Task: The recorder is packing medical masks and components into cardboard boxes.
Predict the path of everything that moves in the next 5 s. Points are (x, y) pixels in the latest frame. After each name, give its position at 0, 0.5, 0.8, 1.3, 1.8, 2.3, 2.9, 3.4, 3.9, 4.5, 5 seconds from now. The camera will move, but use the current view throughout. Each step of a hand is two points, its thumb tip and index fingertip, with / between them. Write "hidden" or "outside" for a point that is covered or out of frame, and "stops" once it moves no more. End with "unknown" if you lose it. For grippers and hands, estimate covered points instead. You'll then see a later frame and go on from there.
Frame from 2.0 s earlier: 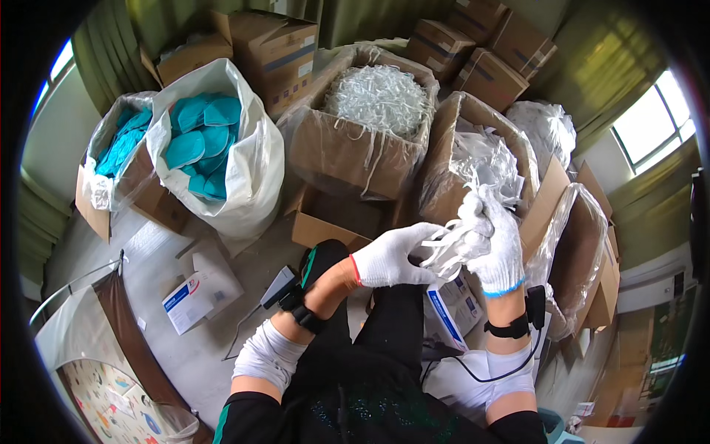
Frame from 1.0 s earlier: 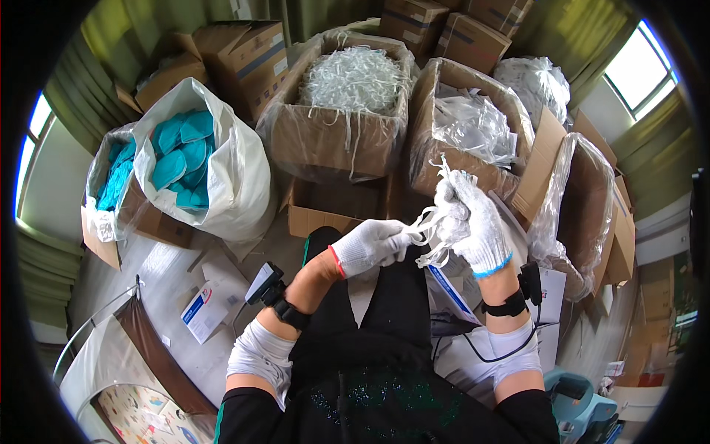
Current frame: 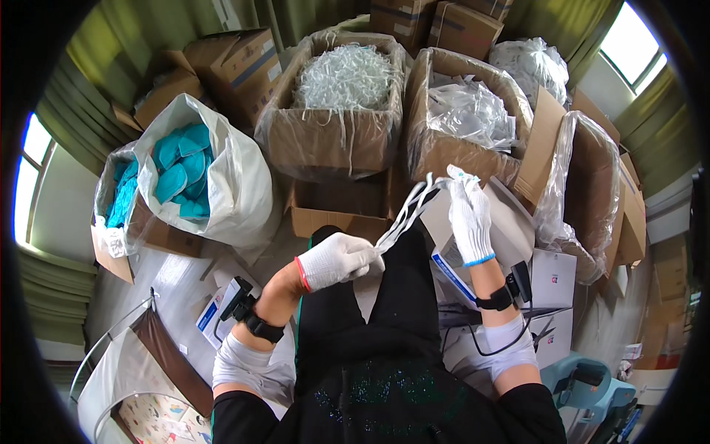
bundle of white elastic straps: (427, 198) (384, 293) (412, 321) (507, 232) (490, 216) (476, 222) (475, 224) (469, 227) stops
left hand: (378, 253)/(376, 270) (369, 299)/(370, 292) (385, 344)/(386, 343) (345, 259)/(347, 272) (441, 263)/(446, 255) (451, 269)/(453, 253) (435, 272)/(440, 272) (417, 248)/(418, 258) (417, 249)/(436, 264) (438, 259)/(444, 268) (435, 259)/(434, 269)
right hand: (446, 185)/(440, 180) (370, 296)/(389, 304) (401, 342)/(412, 353) (536, 189)/(521, 198) (516, 158)/(522, 185) (497, 165)/(506, 190) (500, 168)/(504, 191) (491, 175)/(493, 193) (486, 179)/(486, 195) (487, 174)/(496, 197) (489, 180)/(485, 199)

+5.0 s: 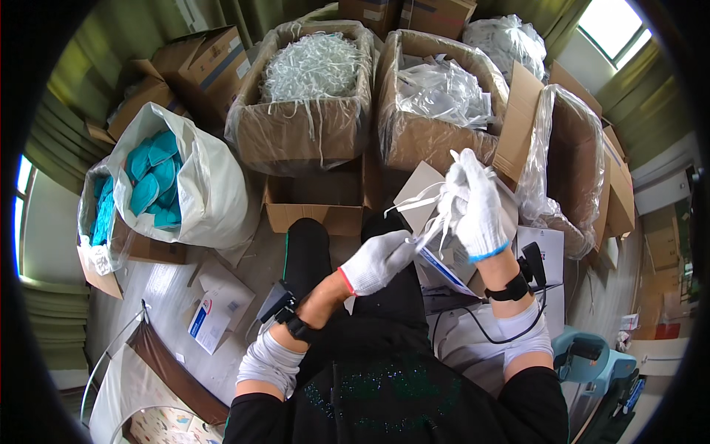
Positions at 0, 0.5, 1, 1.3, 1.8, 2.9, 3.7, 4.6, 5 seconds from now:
bundle of white elastic straps: (440, 211) (403, 296) (431, 334) (449, 283) (434, 278) (374, 208) (318, 202) hidden hidden
left hand: (410, 247)/(411, 257) (386, 305)/(390, 305) (366, 342)/(353, 342) (310, 189)/(308, 209) (298, 163)/(312, 170) (390, 222)/(371, 204) (317, 195)/(326, 200) (406, 230)/(411, 220) (416, 261)/(417, 262)
right hand: (462, 160)/(460, 180) (390, 315)/(395, 316) (444, 353)/(436, 352) (450, 279)/(450, 289) (433, 256)/(440, 269) (409, 191)/(373, 195) (391, 257)/(380, 262) (447, 257)/(439, 261) (454, 243)/(452, 231)

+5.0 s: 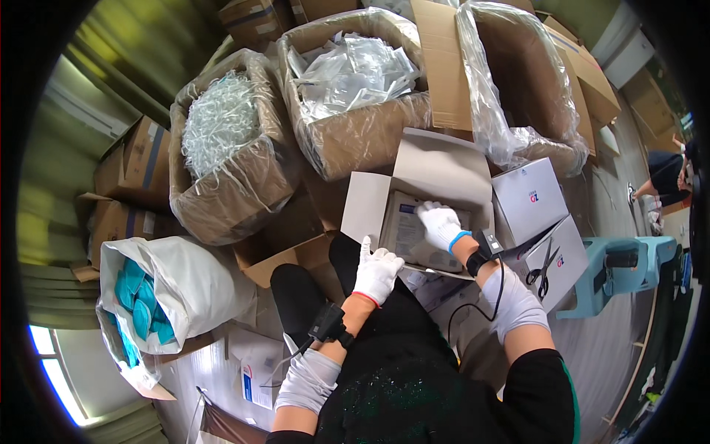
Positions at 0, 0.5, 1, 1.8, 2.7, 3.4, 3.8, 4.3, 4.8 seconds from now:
black scissors: (541, 272) (541, 272) (541, 272) (541, 272) (541, 272) (545, 269) (550, 273) (545, 275) (389, 311)
stack of plastic mask packets: (404, 224) (402, 222) (402, 222) (380, 286) (411, 308) (407, 313) (396, 317) (383, 309) (342, 276)
left hand: (395, 267)/(397, 267) (395, 268)/(399, 268) (398, 266)/(401, 264) (379, 295)/(372, 260) (408, 319)/(412, 304) (407, 329)/(412, 310) (403, 334)/(408, 320) (393, 327)/(399, 310) (363, 288)/(361, 275)
right hand: (432, 226)/(425, 214) (415, 219)/(412, 200) (409, 222)/(406, 213) (395, 284)/(398, 267) (439, 299)/(436, 291) (539, 279)/(554, 274) (545, 283)/(553, 280) (536, 284)/(545, 275) (392, 314)/(385, 320)

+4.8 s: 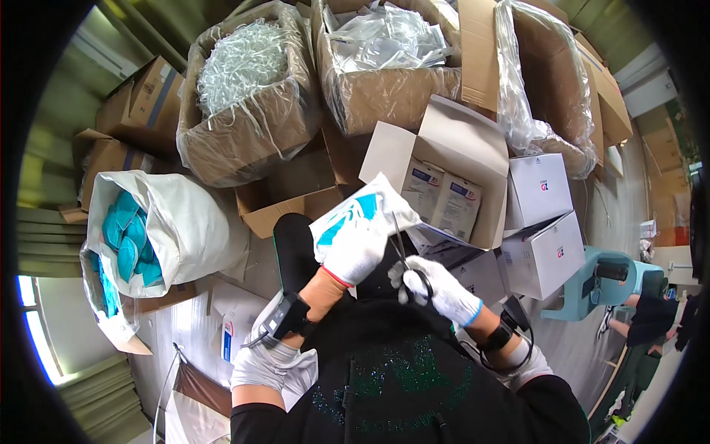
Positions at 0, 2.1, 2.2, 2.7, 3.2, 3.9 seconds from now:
black scissors: (405, 264) (543, 250) stops
stack of plastic mask packets: (364, 220) (393, 279) (392, 277) (361, 233) (440, 225) (448, 210)
left hand: (376, 240)/(376, 227) (392, 233)/(384, 242) (385, 225)/(378, 238) (368, 248)/(359, 261) (404, 179)/(413, 197) (423, 188)/(431, 195)
right hand: (407, 269)/(397, 275) (392, 225)/(391, 227) (384, 214)/(382, 216) (359, 158)/(361, 169) (503, 167)/(502, 167) (486, 225)/(486, 211)

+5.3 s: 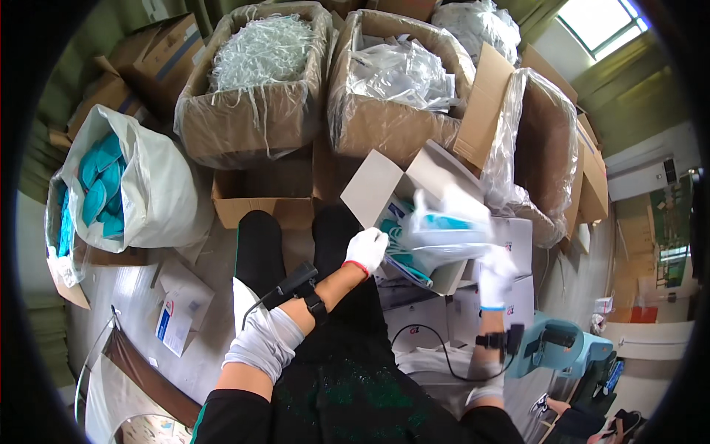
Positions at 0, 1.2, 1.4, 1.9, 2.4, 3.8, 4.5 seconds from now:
stack of plastic mask packets: (446, 230) (544, 208) (563, 164) hidden hidden hidden hidden
stack of plastic mask packets: (428, 245) (428, 245) (428, 245) (428, 245) (416, 232) (460, 223) (395, 288)
bunch of teal masks with white straps: (402, 246) (403, 230) stops
cut-off packet top strips: hidden (484, 200) (524, 137) hidden hidden hidden hidden
left hand: (385, 238)/(385, 245) (393, 223)/(389, 223) (389, 223)/(385, 220) (391, 251)/(388, 251) (392, 253)/(387, 255) (400, 254)/(400, 238) (382, 308)/(371, 290)
right hand: (499, 256)/(498, 251) (549, 242)/(547, 238) (555, 207)/(555, 200) (429, 241)/(436, 236) (419, 231)/(412, 225) (485, 241)/(483, 234) (404, 301)/(405, 289)

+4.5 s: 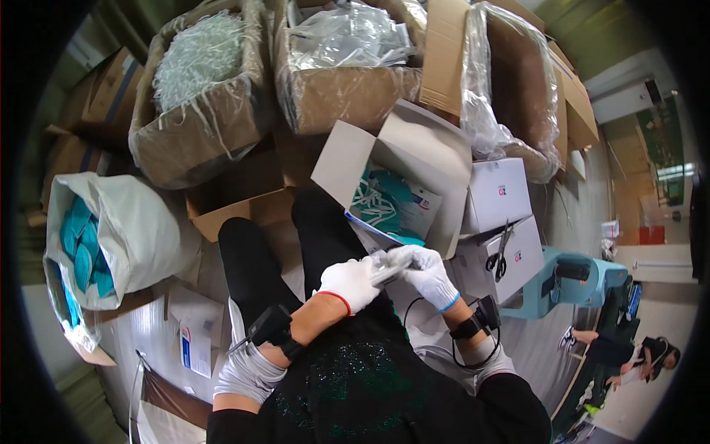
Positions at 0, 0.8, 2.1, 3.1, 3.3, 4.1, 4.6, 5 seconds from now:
black scissors: (499, 255) (499, 253) (390, 286) (504, 261) (506, 254) (512, 259) stops
stack of plastic mask packets: (385, 269) (373, 271) (352, 263) (350, 276) (347, 276) (383, 285) (436, 259) (411, 217)
cut-off packet top strips: hidden hidden hidden hidden hidden hidden (477, 208) (450, 178)
left hand: (381, 285)/(366, 269) (372, 286)/(359, 277) (366, 266)/(355, 245) (340, 271)/(350, 258) (343, 269)/(349, 260) (399, 246)/(380, 253) (392, 211)/(401, 228) (367, 195)/(377, 200)
right hand: (402, 273)/(399, 261) (496, 266)/(505, 258) (388, 304)/(390, 301) (495, 260)/(507, 259) (500, 263)/(508, 261) (393, 224)/(388, 226) (486, 196)/(480, 195) (440, 256)/(471, 189)

